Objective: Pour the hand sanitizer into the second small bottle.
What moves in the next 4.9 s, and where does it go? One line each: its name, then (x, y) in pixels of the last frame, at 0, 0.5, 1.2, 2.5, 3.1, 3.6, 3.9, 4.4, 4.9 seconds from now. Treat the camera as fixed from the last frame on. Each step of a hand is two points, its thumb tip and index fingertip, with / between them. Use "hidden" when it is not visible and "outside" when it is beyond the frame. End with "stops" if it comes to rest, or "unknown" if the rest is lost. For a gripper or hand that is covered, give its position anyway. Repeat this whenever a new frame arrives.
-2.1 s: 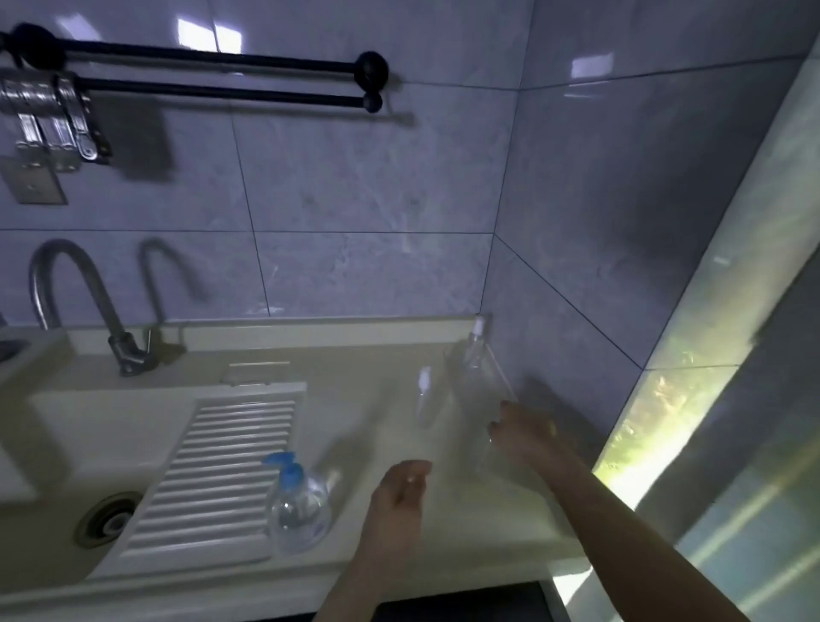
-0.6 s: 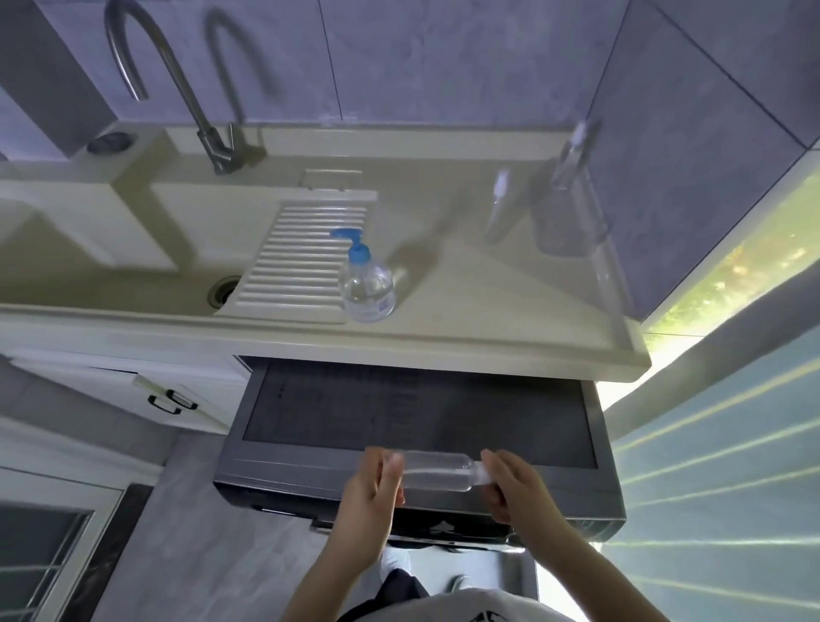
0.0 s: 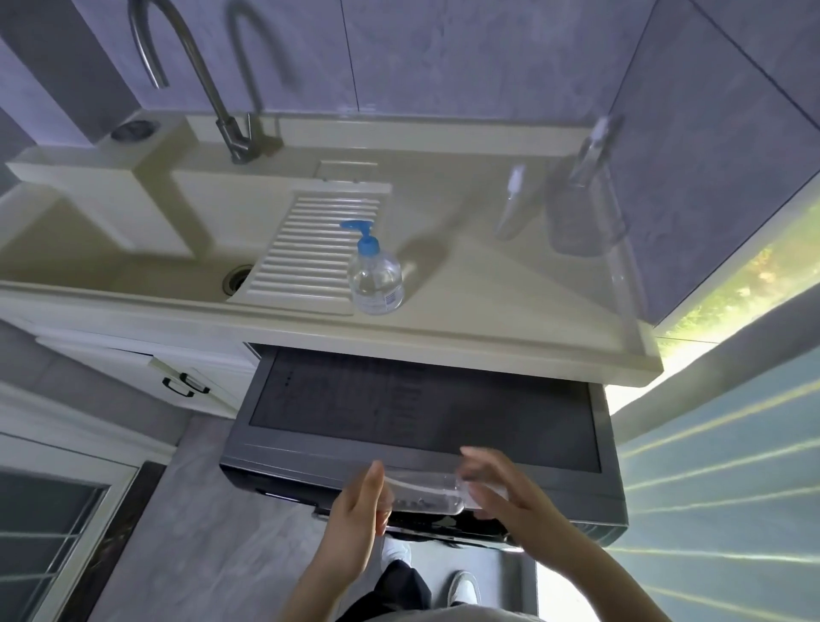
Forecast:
small clear plastic bottle: (420, 491) (417, 511) (299, 474) (272, 404) (296, 400) (267, 387) (238, 357) (244, 380) (273, 387)
white spray cap with tube: (479, 494) (486, 512) (341, 480) (312, 394) (327, 398) (340, 413) (375, 395) (415, 402) (419, 397)
left hand: (382, 465)/(373, 511) (372, 484)/(372, 532) (261, 444)/(259, 483) (244, 387)/(251, 417) (263, 381)/(276, 401) (249, 371)/(246, 398) (240, 377)/(245, 379) (240, 412)/(261, 398) (275, 426)/(282, 405)
right hand: (462, 490)/(456, 461) (480, 522)/(465, 507) (352, 487)/(339, 473) (328, 408)/(320, 390) (350, 399)/(335, 404) (351, 425)/(351, 412) (386, 405)/(398, 404) (424, 407)/(427, 418) (379, 429)/(384, 456)

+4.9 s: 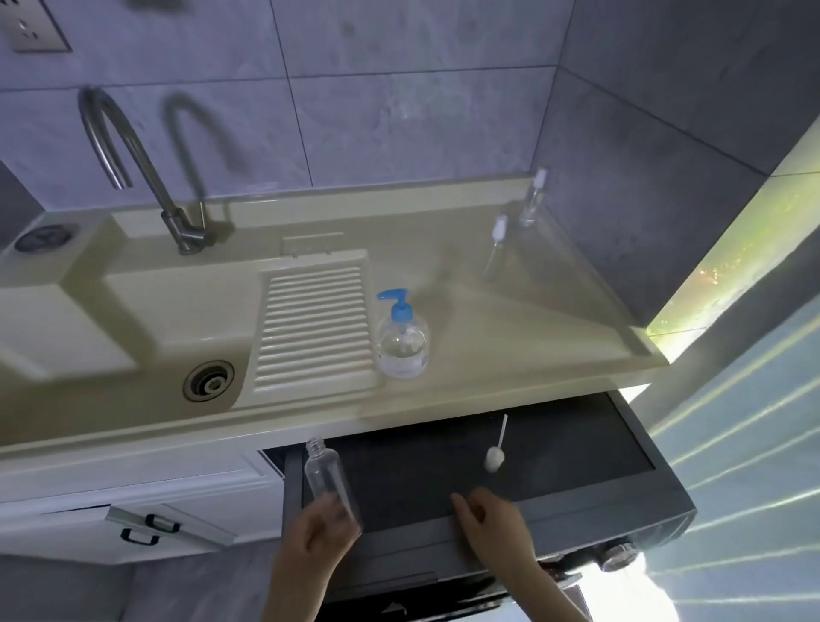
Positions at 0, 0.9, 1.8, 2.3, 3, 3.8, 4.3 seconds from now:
small clear plastic bottle: (332, 487) (343, 359) (359, 337) (360, 338) (348, 324) stops
left hand: (351, 531)/(347, 506) (357, 388)/(340, 365) (366, 365)/(352, 336) (362, 364)/(348, 335) (333, 335)/(322, 322) (310, 316)/(338, 333) (308, 314)/(335, 339)
right hand: (454, 495)/(475, 523) (398, 282)/(383, 295) (372, 251)/(365, 270) (370, 256)/(367, 274) (366, 265)/(372, 288) (365, 250)/(374, 284) (365, 251)/(375, 287)

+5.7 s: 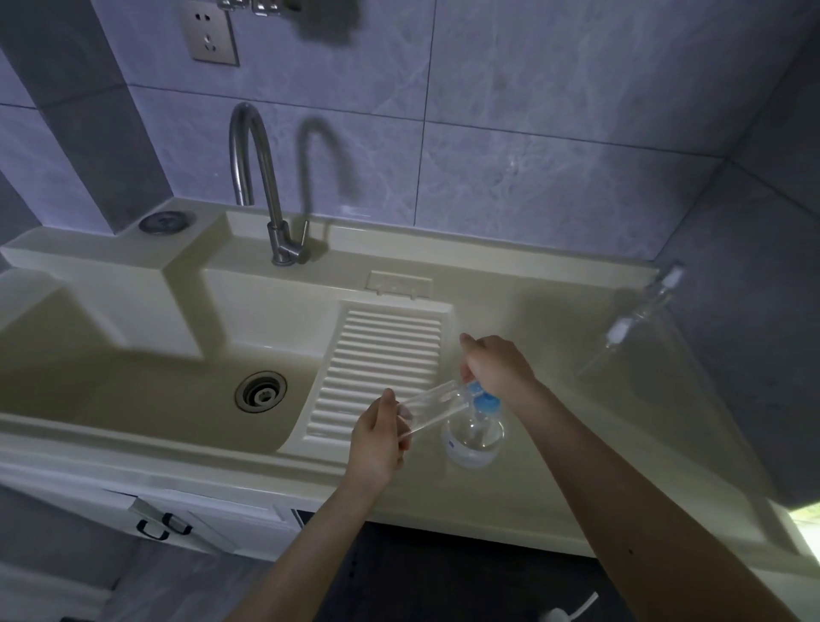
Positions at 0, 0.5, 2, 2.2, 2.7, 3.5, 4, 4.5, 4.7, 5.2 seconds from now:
right hand: (469, 335)/(463, 371) (469, 331)/(460, 368) (456, 348)/(450, 373) (458, 349)/(453, 372) (460, 352)/(456, 378) (460, 351)/(460, 379) (459, 336)/(459, 379) (457, 339)/(456, 372) (469, 344)/(466, 375) (464, 323)/(457, 373)

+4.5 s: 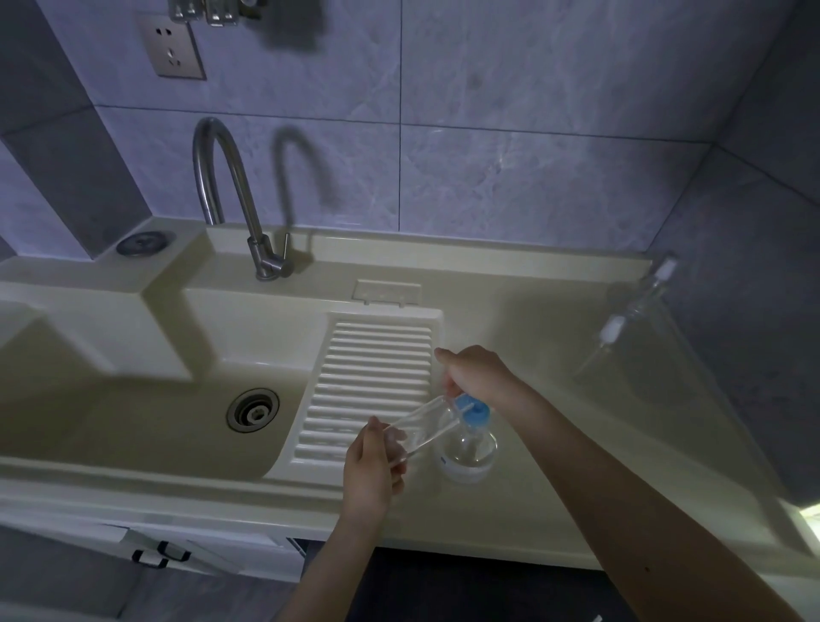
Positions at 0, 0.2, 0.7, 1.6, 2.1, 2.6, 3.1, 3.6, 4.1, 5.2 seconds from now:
right hand: (440, 349)/(442, 383) (452, 353)/(452, 385) (445, 333)/(442, 384) (452, 360)/(456, 388) (457, 376)/(460, 394) (460, 369)/(463, 390) (458, 379)/(461, 399) (472, 390)/(474, 400) (453, 387)/(461, 399) (466, 391)/(471, 405)

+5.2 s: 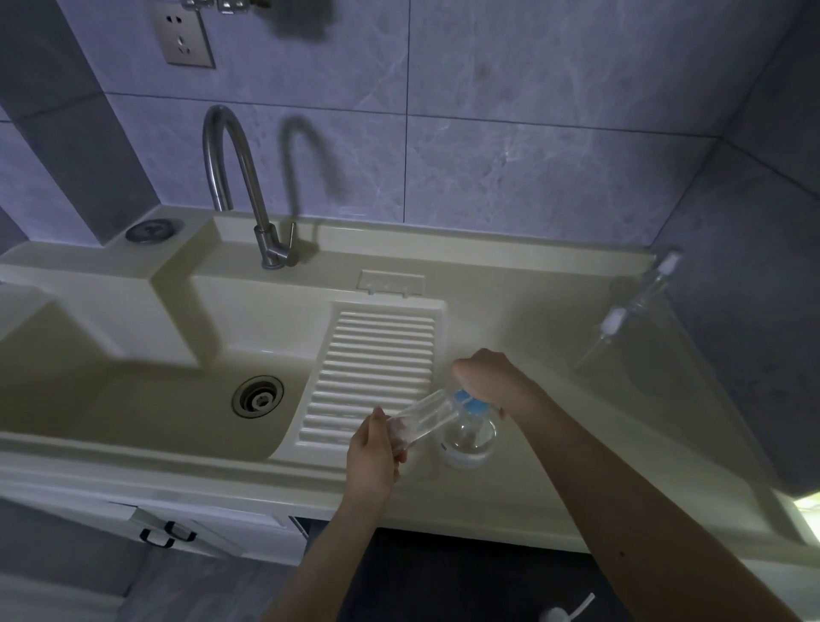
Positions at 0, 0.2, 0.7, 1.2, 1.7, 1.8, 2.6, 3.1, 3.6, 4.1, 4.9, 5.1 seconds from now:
right hand: (467, 378)/(472, 391) (468, 382)/(470, 394) (470, 377)/(467, 387) (454, 355)/(456, 384) (450, 349)/(447, 370) (449, 337)/(445, 363) (453, 372)/(452, 384) (467, 376)/(464, 387) (439, 354)/(458, 378) (469, 374)/(473, 386) (474, 377)/(473, 390) (478, 381)/(477, 389)

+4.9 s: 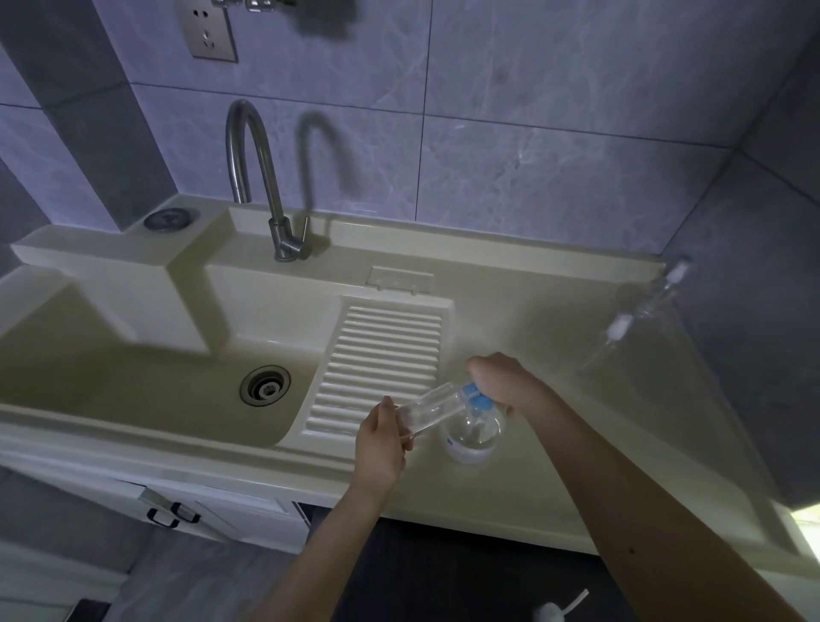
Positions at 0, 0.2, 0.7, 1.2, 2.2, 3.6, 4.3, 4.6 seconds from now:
left hand: (385, 398)/(411, 421) (386, 398)/(410, 420) (394, 393)/(408, 414) (398, 399)/(407, 411) (411, 420)/(419, 408) (417, 425)/(404, 402) stops
right hand: (480, 376)/(478, 389) (483, 380)/(481, 388) (450, 365)/(471, 385) (478, 379)/(477, 393) (469, 377)/(476, 389) (459, 373)/(472, 384) (451, 371)/(469, 389) (472, 379)/(474, 392)

